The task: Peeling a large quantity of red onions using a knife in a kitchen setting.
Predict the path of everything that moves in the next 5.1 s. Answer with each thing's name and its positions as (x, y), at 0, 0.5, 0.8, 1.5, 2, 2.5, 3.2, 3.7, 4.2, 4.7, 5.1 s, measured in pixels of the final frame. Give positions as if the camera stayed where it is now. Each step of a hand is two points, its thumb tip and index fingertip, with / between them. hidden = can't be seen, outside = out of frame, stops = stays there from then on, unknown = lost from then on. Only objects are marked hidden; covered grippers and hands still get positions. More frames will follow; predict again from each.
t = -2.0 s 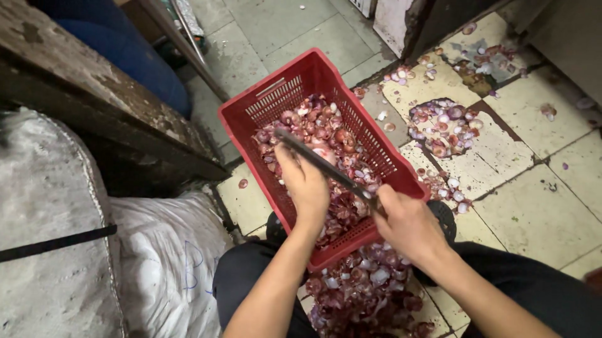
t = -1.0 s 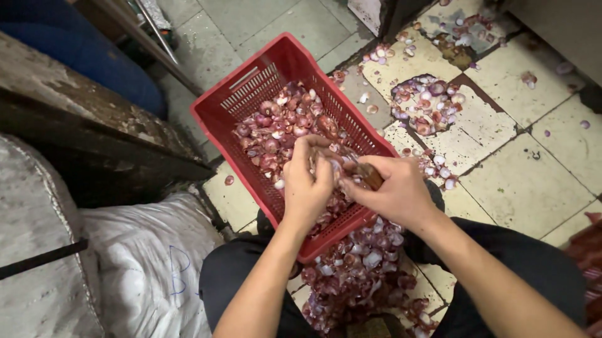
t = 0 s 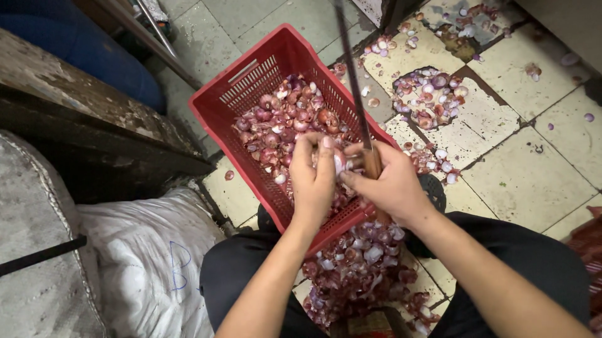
long knife with wooden handle: (360, 115) (354, 125) (342, 117) (343, 112) (332, 118) (336, 118) (353, 104) (361, 95) (370, 142) (311, 147) (351, 123)
red onion: (336, 161) (337, 159) (338, 162) (342, 170) (339, 163) (342, 167) (333, 163) (340, 173) (336, 174) (336, 186) (330, 176)
left hand: (329, 143)/(329, 143) (320, 139)/(324, 137) (319, 141)/(325, 142) (335, 144)/(341, 144) (331, 139)/(340, 144) (328, 142)/(332, 145) (356, 155)/(345, 151) (354, 180)/(339, 127) (340, 184)/(325, 112) (339, 195)/(343, 123) (338, 195)/(325, 112)
right hand: (344, 174)/(345, 158) (344, 180)/(343, 152) (345, 181)/(345, 152) (358, 164)/(369, 168) (351, 176)/(352, 146) (348, 182)/(348, 156) (355, 164)/(364, 154) (373, 149)/(390, 149) (359, 181)/(361, 169) (357, 183)/(374, 188) (373, 172)/(380, 160)

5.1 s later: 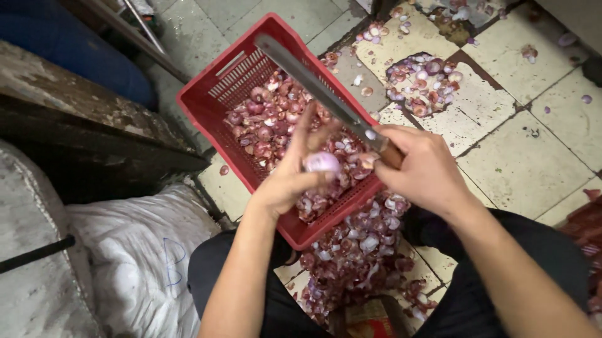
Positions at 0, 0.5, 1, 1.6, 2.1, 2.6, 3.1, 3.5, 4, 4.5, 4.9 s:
long knife with wooden handle: (342, 113) hidden hidden (303, 135) (278, 138) (330, 108) (294, 152) (291, 138) (303, 133) (306, 136) (317, 106)
red onion: (322, 167) (466, 149) hidden hidden hidden hidden hidden hidden hidden hidden hidden
red onion: hidden hidden hidden (291, 135) (296, 145) (254, 116) (258, 122) (284, 123) (262, 125) (283, 131) (315, 133)
left hand: (329, 186)/(315, 102) (359, 193)/(363, 173) (283, 169)/(283, 159) (290, 119)/(302, 127) (289, 132)/(289, 132) (248, 108)/(246, 99) (239, 111)/(255, 108) (271, 115)/(284, 116) (242, 105)/(255, 107) (265, 111)/(267, 104) (301, 122)/(304, 111)
right hand: (365, 162)/(372, 150) (428, 174)/(437, 152) (472, 173)/(479, 152) (331, 167)/(344, 164) (333, 173)/(342, 167) (362, 148)/(372, 154) (342, 179)/(345, 175) (337, 165)/(346, 160) (336, 168)/(348, 175) (314, 188)/(326, 194) (333, 153)/(329, 119)

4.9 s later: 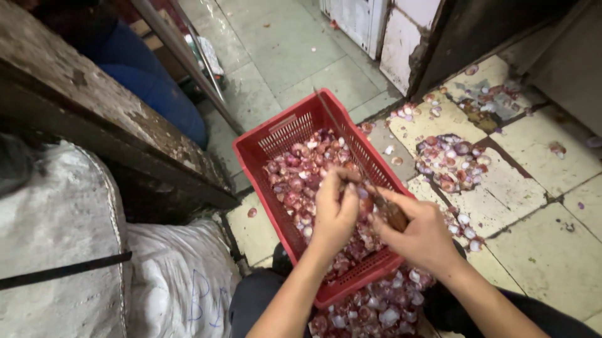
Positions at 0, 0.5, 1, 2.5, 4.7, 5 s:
long knife with wooden handle: (365, 177) (390, 189) (389, 152) (353, 176) hidden hidden
red onion: (360, 199) (366, 211) (371, 200) (375, 212) hidden hidden
left hand: (350, 188)/(353, 179) (361, 190)/(366, 189) (379, 189)/(376, 188) (369, 194)/(371, 197) (318, 205)/(302, 189) (330, 217)/(321, 204)
right hand: (375, 220)/(374, 189) (380, 215)/(381, 206) (390, 200)/(391, 199) (384, 216)/(384, 202) unknown

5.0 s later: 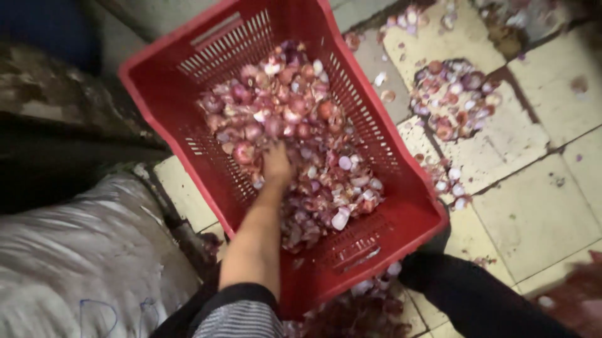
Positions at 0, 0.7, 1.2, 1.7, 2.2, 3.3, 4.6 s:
long knife with wooden handle: hidden (323, 187) (300, 156) (348, 156) (311, 181) (442, 136) (480, 137)
red onion: hidden (278, 158) (308, 196) (261, 136) (283, 149) (388, 200) (413, 181)
left hand: (290, 158)/(278, 141) (271, 131)/(291, 140) (275, 159)/(296, 155) (288, 128)/(255, 108) (257, 120)/(284, 129) (376, 172)/(363, 173) (368, 204)/(370, 194)
right hand: (548, 301)/(561, 292) (370, 249)/(380, 248) (359, 209)/(370, 208) (379, 218)/(392, 228) (363, 227)/(371, 217) (396, 220)/(398, 207) (440, 195)/(432, 200)

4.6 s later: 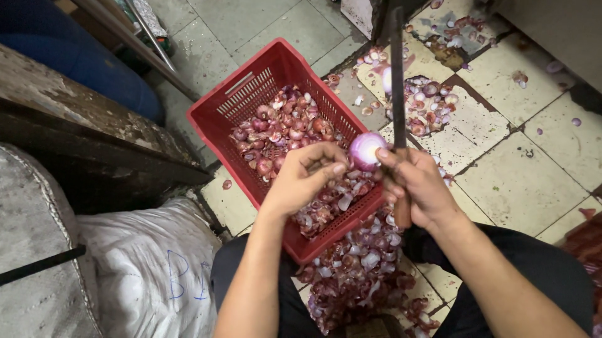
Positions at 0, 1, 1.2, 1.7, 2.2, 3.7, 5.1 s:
long knife with wooden handle: (399, 117) (399, 116) (379, 146) (384, 115) (363, 132) hidden (334, 148)
red onion: (368, 151) (358, 165) (335, 144) (349, 155) (322, 139) hidden hidden
left hand: (340, 167)/(342, 163) (356, 165)/(361, 149) (328, 143)/(335, 129) (338, 144)/(345, 138) (314, 134)/(320, 131) (301, 182)/(300, 173) (241, 158)/(260, 158)
right hand: (384, 156)/(384, 163) (379, 159)/(381, 166) (375, 182)/(382, 158) (371, 171)/(373, 157) (363, 189)/(362, 189) (594, 248)/(591, 228) (366, 187)/(374, 186)

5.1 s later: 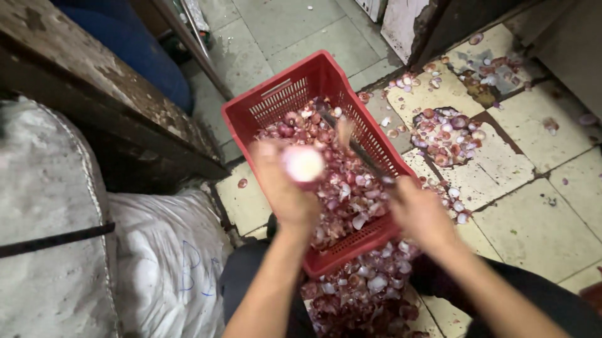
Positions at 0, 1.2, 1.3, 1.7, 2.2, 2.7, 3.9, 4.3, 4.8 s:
long knife with wooden handle: (362, 156) (335, 176) (361, 165) (359, 193) (372, 206) (343, 155) (364, 142) (433, 127) (346, 154)
red onion: (303, 166) (332, 175) (305, 169) (337, 170) (325, 165) (360, 191) (357, 172) (367, 183) (368, 190)
left hand: (279, 152)/(295, 154) (319, 157)/(327, 151) (278, 150)/(290, 149) (317, 144)/(343, 156) (310, 149)/(307, 139) (351, 167)/(358, 161) (361, 161)/(362, 161) (371, 164)/(369, 155) (360, 168)/(365, 165)
right hand: (389, 198)/(398, 197) (374, 201)/(383, 196) (389, 204)/(394, 211) (351, 213)/(359, 212) (355, 225)/(369, 233) (373, 200)/(370, 169) (378, 185)/(385, 193) (415, 173)/(421, 172) (376, 197)/(375, 171)

